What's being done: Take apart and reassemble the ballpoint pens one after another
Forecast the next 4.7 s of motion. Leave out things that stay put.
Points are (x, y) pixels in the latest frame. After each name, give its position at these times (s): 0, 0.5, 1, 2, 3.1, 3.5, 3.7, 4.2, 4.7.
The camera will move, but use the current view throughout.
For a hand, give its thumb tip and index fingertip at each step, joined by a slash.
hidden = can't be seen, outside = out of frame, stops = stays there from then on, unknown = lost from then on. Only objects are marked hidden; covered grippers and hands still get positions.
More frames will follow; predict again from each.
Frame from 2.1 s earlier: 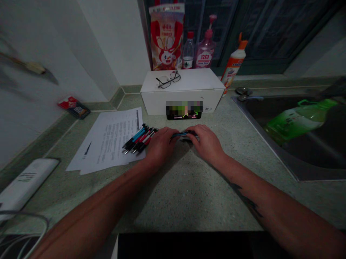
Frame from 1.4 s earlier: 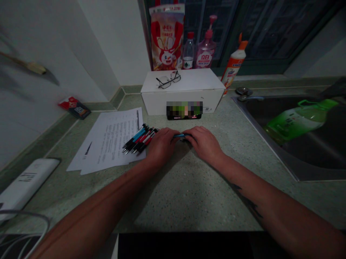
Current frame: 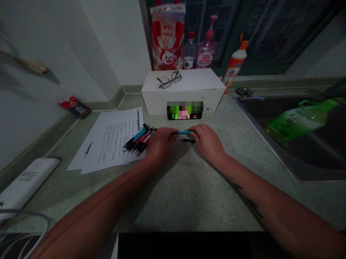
right hand: (191, 132)/(187, 133) (190, 133)/(186, 134) (186, 135)/(184, 136) (186, 137)/(184, 137) stops

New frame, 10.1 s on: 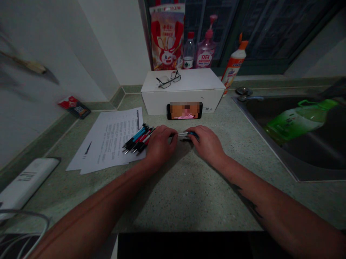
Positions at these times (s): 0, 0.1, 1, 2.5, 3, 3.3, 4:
right hand: (190, 135)/(186, 133) (191, 134)/(186, 133) (185, 138)/(183, 138) (188, 137)/(186, 138) (191, 135)/(189, 137) (190, 136)/(187, 137) (185, 140)/(183, 141)

